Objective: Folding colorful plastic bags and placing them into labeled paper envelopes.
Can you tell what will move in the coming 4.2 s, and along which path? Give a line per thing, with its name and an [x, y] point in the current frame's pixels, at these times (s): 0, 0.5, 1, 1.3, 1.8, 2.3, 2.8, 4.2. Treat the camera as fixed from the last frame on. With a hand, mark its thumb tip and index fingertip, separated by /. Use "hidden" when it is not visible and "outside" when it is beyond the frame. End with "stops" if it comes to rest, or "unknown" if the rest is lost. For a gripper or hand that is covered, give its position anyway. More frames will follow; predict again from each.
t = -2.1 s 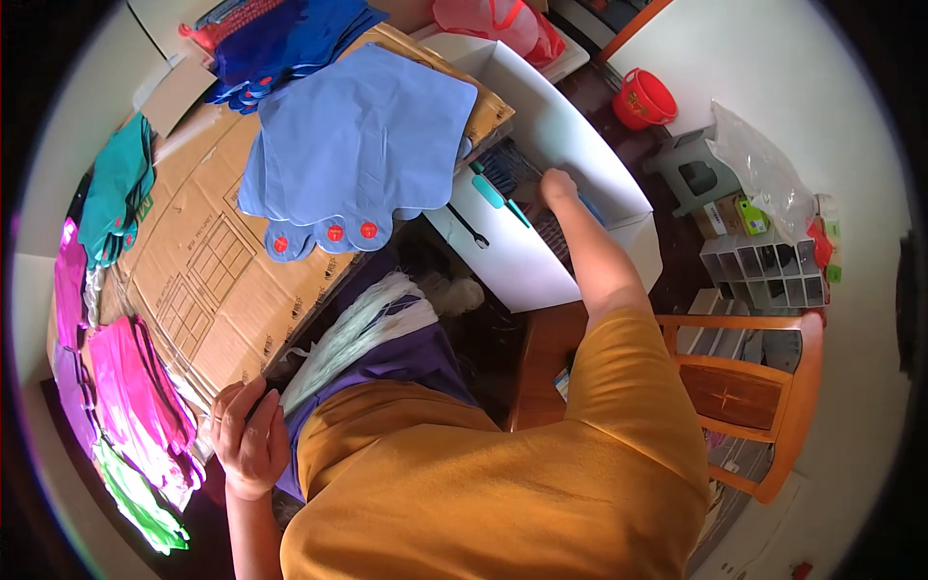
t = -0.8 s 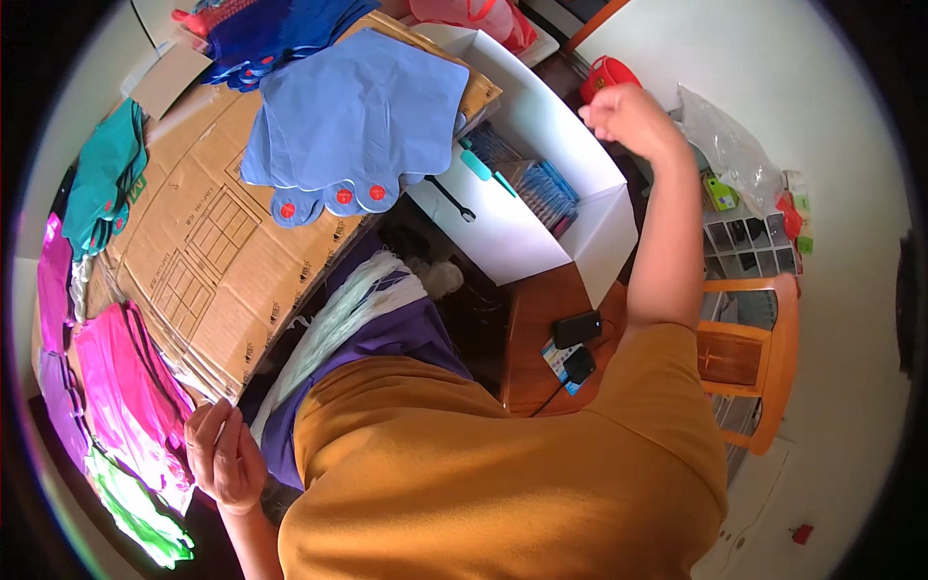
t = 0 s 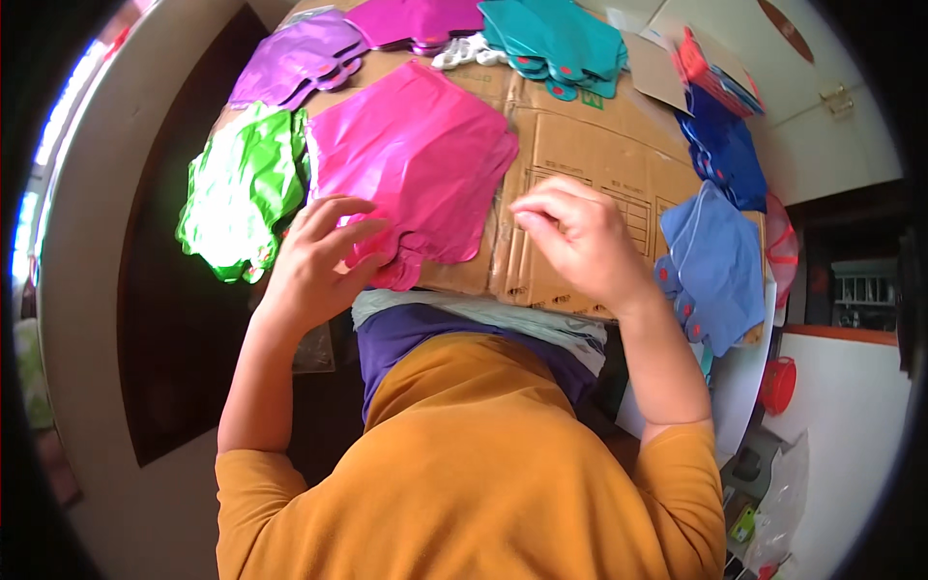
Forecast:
pink foil bag: [410, 159] [410, 159] [405, 138] [409, 129] outside [586, 184] [579, 230] [579, 230]
green foil bag: [242, 188] [242, 188] [242, 188] [242, 188] [242, 188] [242, 188] [242, 188] [227, 113]
left hand: [375, 256]/[383, 223] [371, 266]/[380, 245] [371, 226]/[375, 212] [372, 245]/[384, 234] [383, 234]/[388, 184] [274, 234]/[272, 200] [272, 271]/[270, 244] [263, 248]/[236, 221]
right hand: [527, 216]/[522, 210] [428, 202]/[421, 198] [401, 223]/[399, 215] [397, 207]/[412, 199] outside [571, 296]/[576, 258] [446, 216]/[447, 188] [264, 69]/[282, 46]

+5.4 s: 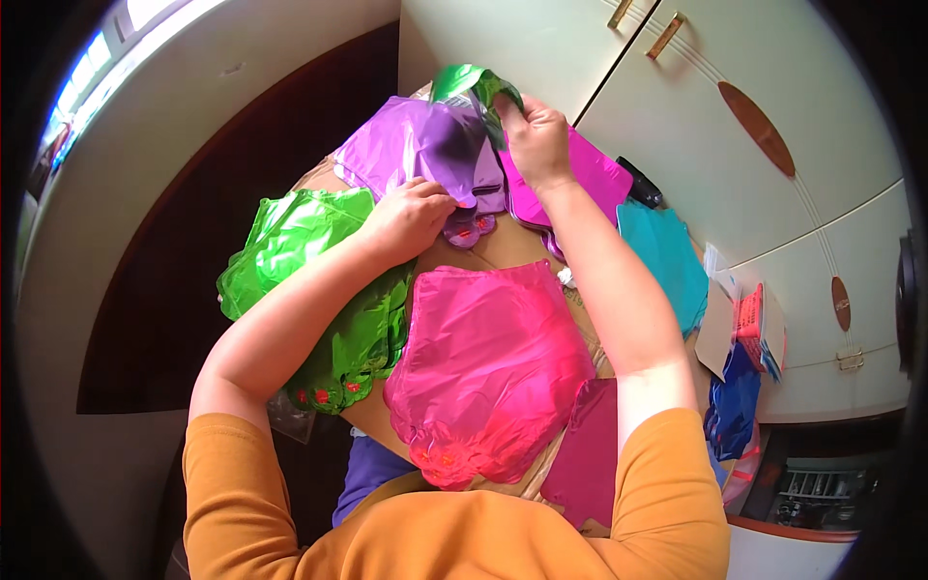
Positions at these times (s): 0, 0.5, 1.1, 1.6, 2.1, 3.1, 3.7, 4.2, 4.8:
green foil bag: [471, 90] outside [420, 131] [415, 131] [422, 111] [553, 155] [542, 146] [639, 170] [750, 216]
lavender foil bag: [413, 145] [416, 149] [383, 147] [363, 169] [422, 149] [615, 173] [615, 172] hidden hidden
magenta foil bag: [587, 177] [587, 177] [587, 177] [587, 177] [587, 177] [587, 177] [578, 212] [661, 128] hidden
left hand: [446, 213]/[454, 208] [444, 216]/[449, 212] [453, 204]/[448, 200] [451, 200]/[450, 190] [458, 211]/[460, 194] [552, 244]/[566, 239] [576, 204]/[577, 194] [552, 232]/[550, 200] [631, 323]/[652, 321]
right hand: [496, 94]/[489, 102] [457, 18]/[445, 16] [457, 153]/[436, 137] [472, 181]/[455, 166] [462, 149]/[462, 151] [580, 214]/[579, 206] [575, 213]/[571, 204] [734, 108]/[724, 111] [735, 261]/[737, 252]

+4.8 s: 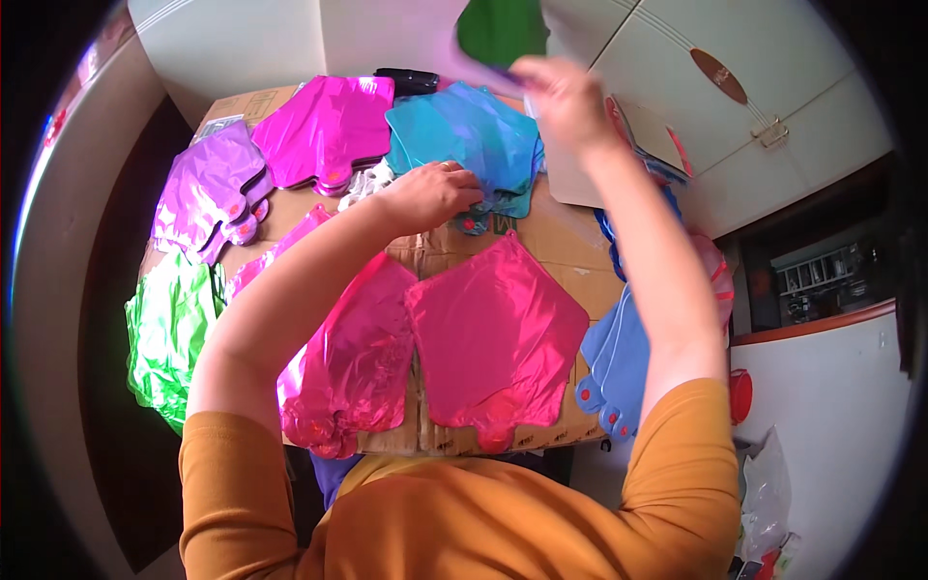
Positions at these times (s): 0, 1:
green foil bag: [502, 29] [461, 112]
teal foil bag: [464, 135] [471, 177]
left hand: [458, 207]/[480, 193] [477, 165]/[473, 166]
right hand: [520, 81]/[515, 71] [486, 191]/[480, 168]

